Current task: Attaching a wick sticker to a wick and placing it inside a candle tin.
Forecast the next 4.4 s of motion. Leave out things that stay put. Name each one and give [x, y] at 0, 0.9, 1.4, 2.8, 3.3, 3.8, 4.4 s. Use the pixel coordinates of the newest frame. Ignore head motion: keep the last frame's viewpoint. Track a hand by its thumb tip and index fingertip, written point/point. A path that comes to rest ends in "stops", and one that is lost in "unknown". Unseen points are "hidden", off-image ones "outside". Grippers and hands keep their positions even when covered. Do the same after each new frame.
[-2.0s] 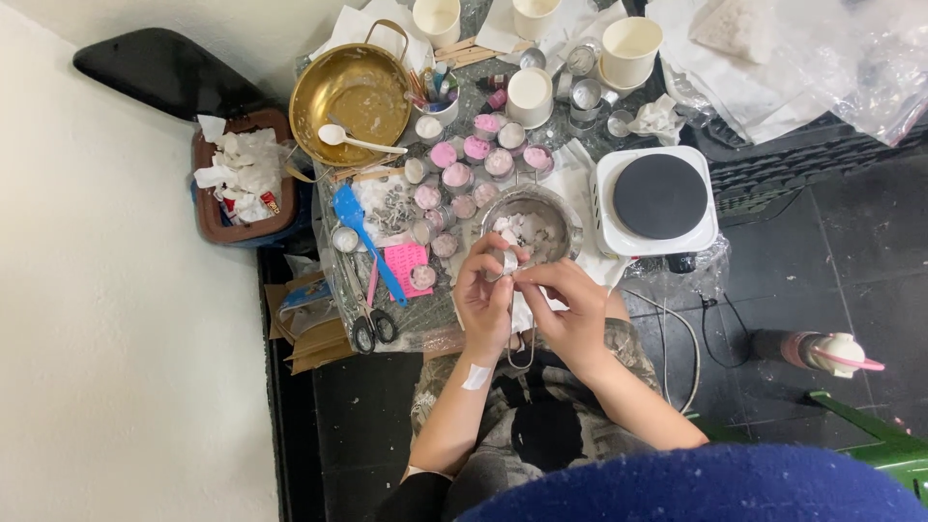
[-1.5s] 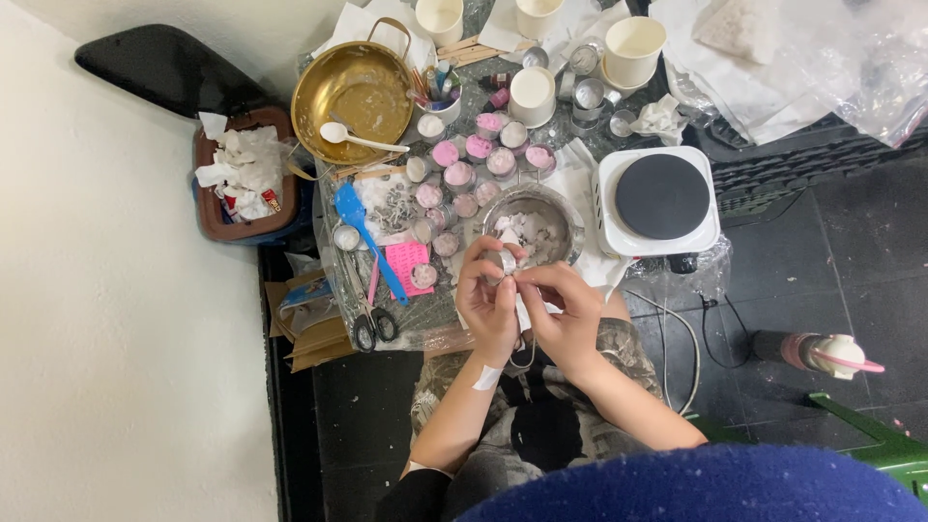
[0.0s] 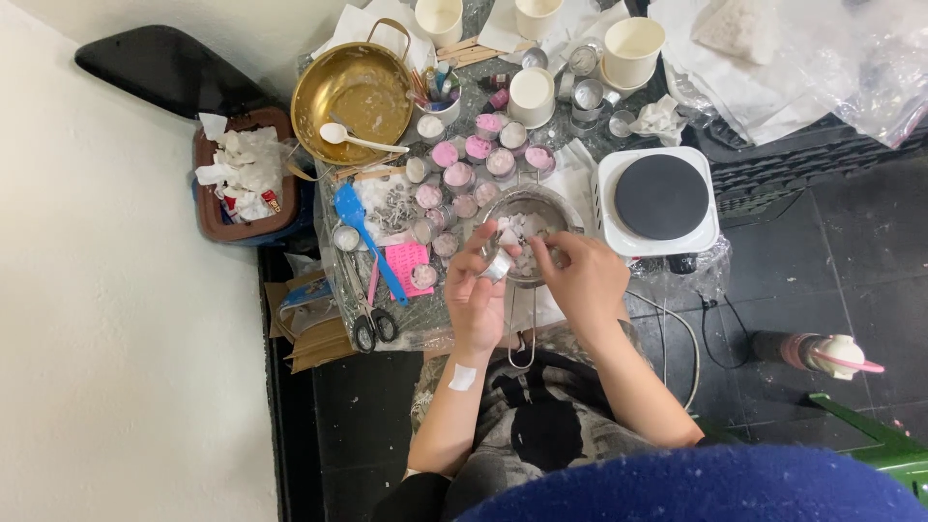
small thin metal tool: [534, 242] [542, 239] [541, 232] [531, 253] [519, 256] hidden hidden
left hand: [485, 281]/[484, 266] [482, 276]/[489, 263] [471, 269]/[490, 259] [476, 257]/[497, 242] [502, 262]/[508, 250] [512, 270]/[503, 268] [510, 270]/[500, 274]
right hand: [535, 242]/[549, 244] [537, 243]/[542, 237] [544, 244]/[540, 227] [541, 268]/[540, 256] [527, 268]/[524, 256] [529, 278]/[525, 267] [529, 278]/[519, 269]

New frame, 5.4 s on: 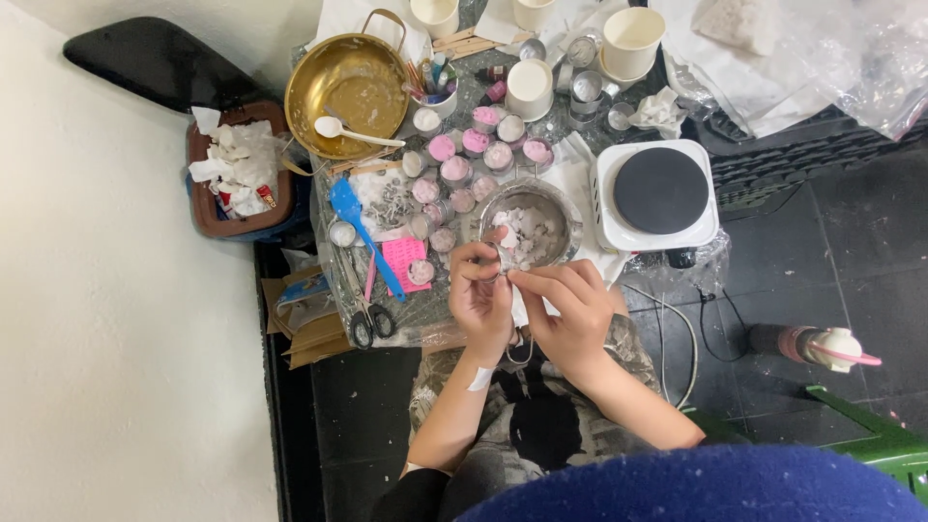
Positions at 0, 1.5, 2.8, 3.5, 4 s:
left hand: [505, 272]/[496, 274] [485, 259]/[489, 241] [498, 264]/[502, 232] [501, 262]/[516, 243] [501, 265]/[503, 250]
right hand: [523, 281]/[517, 275] [533, 254]/[526, 234] [546, 239]/[549, 231] [543, 235]/[543, 223] [534, 245]/[535, 234]

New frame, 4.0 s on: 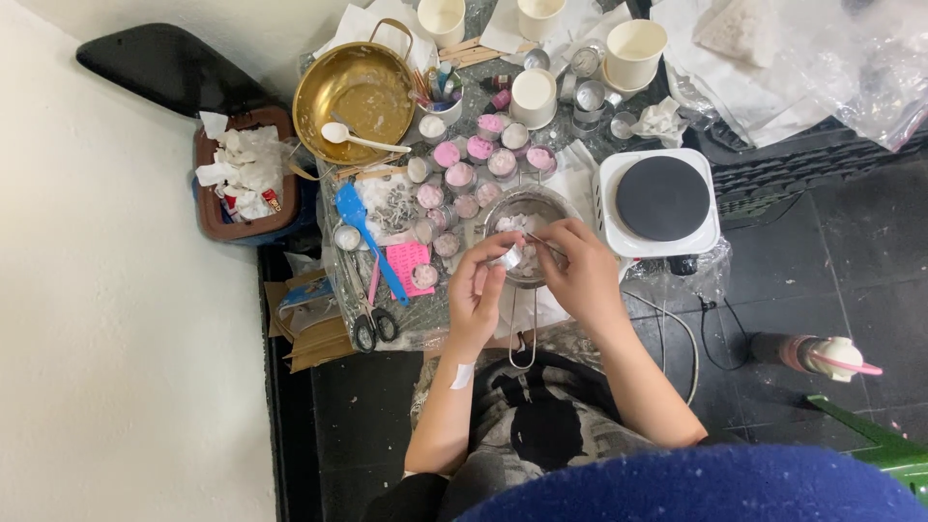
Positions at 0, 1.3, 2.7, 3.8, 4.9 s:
small thin metal tool: [535, 239] [525, 256] [524, 238] [529, 246] hidden
left hand: [503, 265]/[505, 251] [503, 269]/[508, 258] [495, 261]/[503, 234] [513, 265]/[496, 235] [527, 269]/[497, 231]

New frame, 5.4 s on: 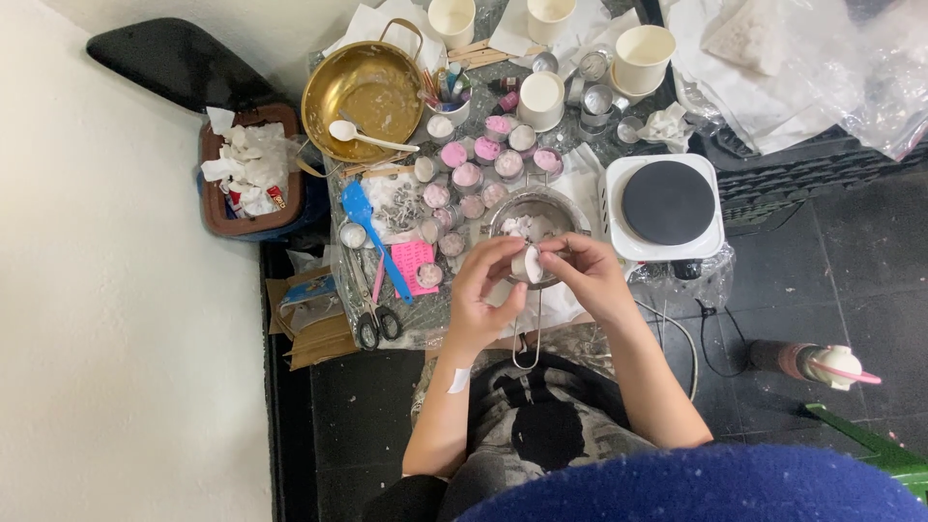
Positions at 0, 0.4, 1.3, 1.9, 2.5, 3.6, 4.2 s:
small silver candle tin with pale wax: [528, 264] [519, 268] [455, 272] stops
small silver candle tin with pale pink wax: [431, 229] [431, 229] [431, 229] [431, 229] [494, 235] [512, 249] [507, 249]
left hand: [525, 285]/[517, 245] [517, 289]/[507, 252] [462, 284]/[446, 253] [442, 244]/[414, 219] [508, 247]/[489, 214] [526, 256]/[507, 226] [513, 262]/[501, 234]
right hand: [546, 260]/[540, 250] [536, 263]/[530, 252] [539, 249]/[526, 239] [541, 252]/[522, 232] [537, 252]/[540, 239] [545, 246]/[546, 228] [531, 270]/[532, 261]

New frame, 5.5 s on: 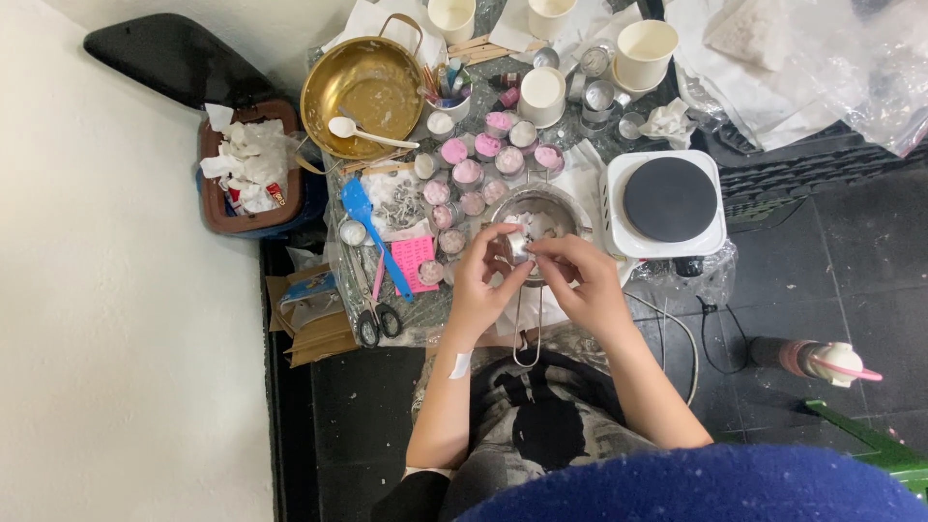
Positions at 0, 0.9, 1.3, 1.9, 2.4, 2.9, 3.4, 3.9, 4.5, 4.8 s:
left hand: [531, 266]/[516, 228] [528, 267]/[529, 242] [530, 270]/[529, 248] [528, 271]/[525, 241] [528, 275]/[524, 252] [532, 286]/[528, 244] [536, 276]/[533, 256] [540, 280]/[535, 251] [540, 273]/[534, 250] [518, 268]/[508, 236]
right hand: [544, 262]/[536, 248] [538, 271]/[536, 264] [538, 274]/[536, 268] [539, 272]/[537, 265] [536, 276]/[532, 269] [543, 280]/[536, 272] [550, 271]/[546, 265] [551, 275]/[547, 268] [551, 266]/[549, 260] [557, 254]/[548, 240]

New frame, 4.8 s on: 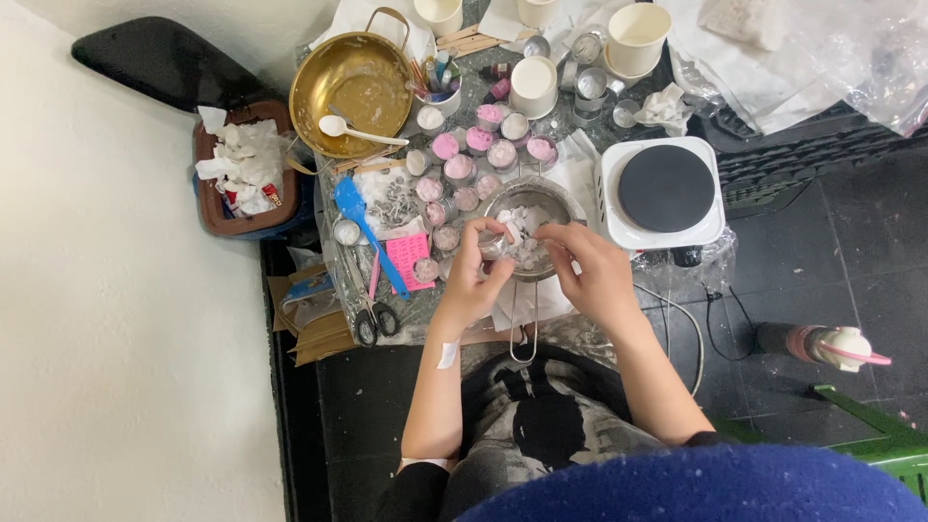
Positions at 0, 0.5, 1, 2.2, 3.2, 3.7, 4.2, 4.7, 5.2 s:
small silver candle tin with pale pink wax: [493, 245] [492, 246] [504, 248] [502, 253] [505, 257] [497, 251] [497, 249] [498, 261] [501, 267]
small thin metal tool: hidden [545, 227] [523, 255] [525, 230] [547, 228] [543, 225] [534, 241] [525, 256] hidden
left hand: [511, 262]/[499, 231] [508, 263]/[496, 226] [518, 259]/[509, 226] [522, 261]/[510, 230] [519, 277]/[500, 238] [518, 266]/[481, 242] [519, 265]/[484, 233] [522, 265]/[500, 246] [519, 272]/[511, 260]
right hand: [549, 247]/[539, 234] [553, 245]/[553, 229] [534, 262]/[535, 252] [548, 245]/[534, 225] [553, 236]/[551, 225] [553, 235]/[549, 223] [554, 243]/[546, 220] [536, 260]/[537, 250] [531, 271]/[531, 264]

